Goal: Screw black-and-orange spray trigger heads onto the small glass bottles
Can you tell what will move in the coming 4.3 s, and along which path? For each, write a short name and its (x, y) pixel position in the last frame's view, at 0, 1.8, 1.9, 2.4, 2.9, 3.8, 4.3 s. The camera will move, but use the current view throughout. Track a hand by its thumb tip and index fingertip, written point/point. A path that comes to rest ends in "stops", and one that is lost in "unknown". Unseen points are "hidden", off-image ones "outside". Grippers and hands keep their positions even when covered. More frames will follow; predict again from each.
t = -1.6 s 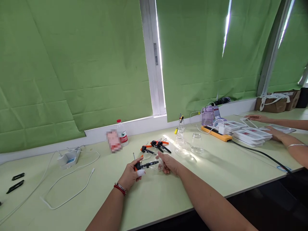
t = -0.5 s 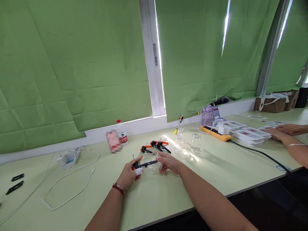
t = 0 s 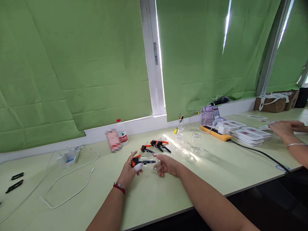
black-and-orange spray head: (137, 161) (127, 148) stops
black-and-orange spray head: (145, 149) (145, 160) (145, 161) (146, 164) (144, 171) (139, 164) (139, 160)
small clear glass bottle: (152, 163) (128, 161) stops
small clear glass bottle: (180, 143) (180, 143) (180, 143) (180, 143) (179, 145) (166, 150) (163, 171)
left hand: (142, 163)/(137, 151) (130, 161)/(123, 153) (130, 160)/(123, 152) (147, 165)/(148, 159) (146, 169)/(145, 168) (141, 161)/(141, 158) (139, 157)/(139, 156)
right hand: (156, 155)/(152, 159) (156, 174)/(151, 172) (156, 180)/(151, 177) (176, 142)/(184, 133) (175, 151)/(181, 143) (171, 150)/(167, 149) (167, 167)/(166, 170)

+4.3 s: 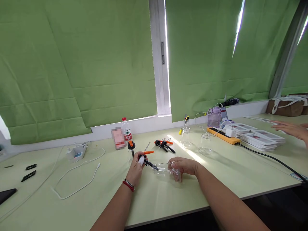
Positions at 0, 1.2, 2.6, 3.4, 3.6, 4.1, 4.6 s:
black-and-orange spray head: (144, 158) (149, 169) (146, 167) (145, 166) (144, 166) (142, 165) (142, 164)
small clear glass bottle: (168, 171) (164, 168) (161, 168) (159, 166) (158, 166) stops
left hand: (144, 156)/(144, 154) (150, 159)/(151, 165) (146, 159)/(145, 163) (147, 158)/(145, 161) (145, 157)/(144, 161) (143, 156)/(142, 160) (143, 156)/(142, 160)
right hand: (171, 167)/(171, 170) (169, 173)/(164, 154) (165, 177)/(163, 157) (164, 161)/(161, 151) (164, 165)/(161, 154) (164, 167)/(160, 153) (164, 163)/(160, 157)

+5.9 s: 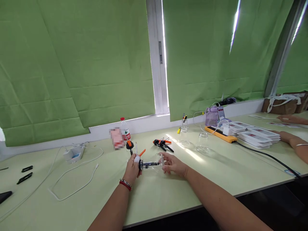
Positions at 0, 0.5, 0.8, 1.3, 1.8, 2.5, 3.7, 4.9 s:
black-and-orange spray head: (140, 164) (140, 164) (141, 165) (141, 165) (140, 165) (141, 164) (143, 142) (143, 141)
black-and-orange spray head: (163, 143) (163, 143) (163, 143) (163, 143) (163, 143) (163, 143) (163, 143) (150, 173)
small clear glass bottle: (155, 164) (154, 163) (156, 165) (156, 165) (155, 165) (156, 164) (145, 154) (145, 153)
left hand: (140, 156)/(141, 160) (139, 155)/(140, 160) (140, 155)/(141, 160) (140, 155)/(140, 160) (140, 155)/(140, 160) (141, 156)/(141, 161) (147, 156)/(141, 145) (156, 168)/(151, 168)
right hand: (162, 166)/(158, 156) (162, 165)/(158, 154) (162, 159)/(159, 162) (162, 159)/(159, 163) (161, 158)/(159, 163) (162, 159)/(158, 160) (170, 150)/(171, 147) (192, 140)/(209, 129)

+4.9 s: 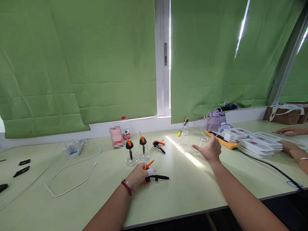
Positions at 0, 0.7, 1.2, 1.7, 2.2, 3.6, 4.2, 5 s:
black-and-orange spray head: (148, 175) (141, 162) (139, 162) (145, 167) (145, 168) (142, 167) stops
small clear glass bottle: (204, 147) (185, 143) (169, 158) (161, 167) (161, 169) (158, 168) stops
left hand: (155, 170)/(150, 169) (145, 159)/(143, 160) (140, 156)/(140, 157) (146, 157)/(145, 161) (145, 158)/(145, 164) (143, 158)/(142, 162) stops
right hand: (192, 144)/(210, 134) (184, 150)/(188, 140) (173, 149)/(173, 151) (163, 156)/(164, 158) (162, 156)/(163, 160) (164, 162)/(160, 158) (164, 161)/(161, 157) (164, 157)/(160, 161)

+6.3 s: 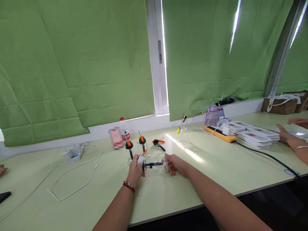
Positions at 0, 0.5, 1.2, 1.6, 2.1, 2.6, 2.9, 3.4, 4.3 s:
right hand: (164, 153)/(162, 164) (164, 154)/(161, 162) (164, 157)/(160, 153) (162, 156)/(160, 160) (162, 162)/(158, 153) (162, 163)/(159, 151) (163, 155)/(158, 158) (162, 155)/(159, 163) (162, 161)/(158, 160)

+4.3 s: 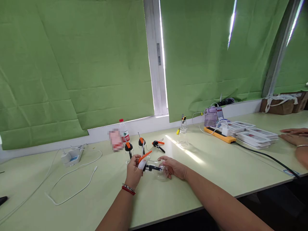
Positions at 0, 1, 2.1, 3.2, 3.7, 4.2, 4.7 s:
black-and-orange spray head: (143, 164) (149, 150) (155, 143) stops
black-and-orange spray head: (156, 144) (156, 144) (161, 173) (144, 166) (143, 164) (137, 168) (136, 167)
small clear glass bottle: (159, 170) (152, 164) (157, 156) stops
small clear glass bottle: (183, 139) (183, 139) hidden (182, 139) (184, 137) (177, 143) (171, 165)
left hand: (145, 160)/(143, 158) (151, 168)/(151, 165) (160, 173)/(159, 157) (150, 167)/(131, 150) (148, 164)/(145, 161) (139, 160)/(140, 161) (137, 159)/(137, 162)
right hand: (162, 162)/(158, 161) (159, 155)/(157, 153) (181, 170)/(176, 174) (179, 145)/(185, 138) (181, 141)/(188, 136) (185, 147)/(176, 141) (179, 163)/(172, 159)

